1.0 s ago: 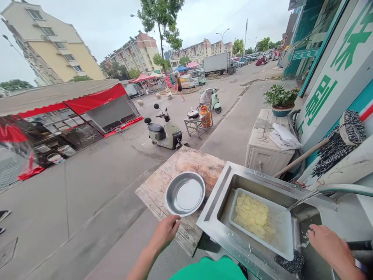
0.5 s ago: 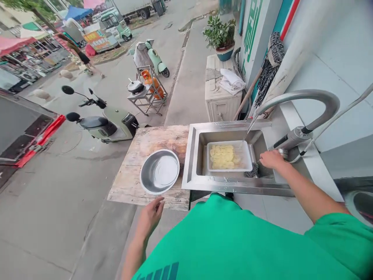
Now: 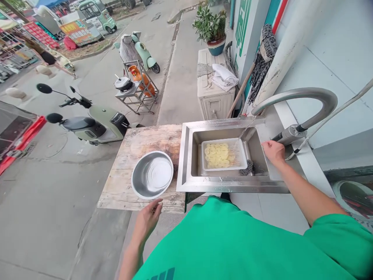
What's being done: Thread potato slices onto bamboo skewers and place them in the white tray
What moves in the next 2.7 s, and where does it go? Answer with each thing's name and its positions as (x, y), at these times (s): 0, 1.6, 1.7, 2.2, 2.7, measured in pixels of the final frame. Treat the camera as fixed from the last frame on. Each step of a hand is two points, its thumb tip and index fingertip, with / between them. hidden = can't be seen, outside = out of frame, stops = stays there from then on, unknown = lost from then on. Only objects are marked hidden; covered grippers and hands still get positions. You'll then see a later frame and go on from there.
white tray of skewered potato slices: (224, 155) (224, 154) (224, 153) (221, 156) (219, 164)
left hand: (162, 204)/(163, 201) (203, 150)/(203, 154) (203, 150)/(202, 154) (194, 148)/(194, 153) (189, 153)/(188, 160)
right hand: (259, 144)/(261, 145) (244, 149)/(246, 150) (245, 149)/(246, 150) (246, 150)/(248, 152) (251, 155)/(252, 156)

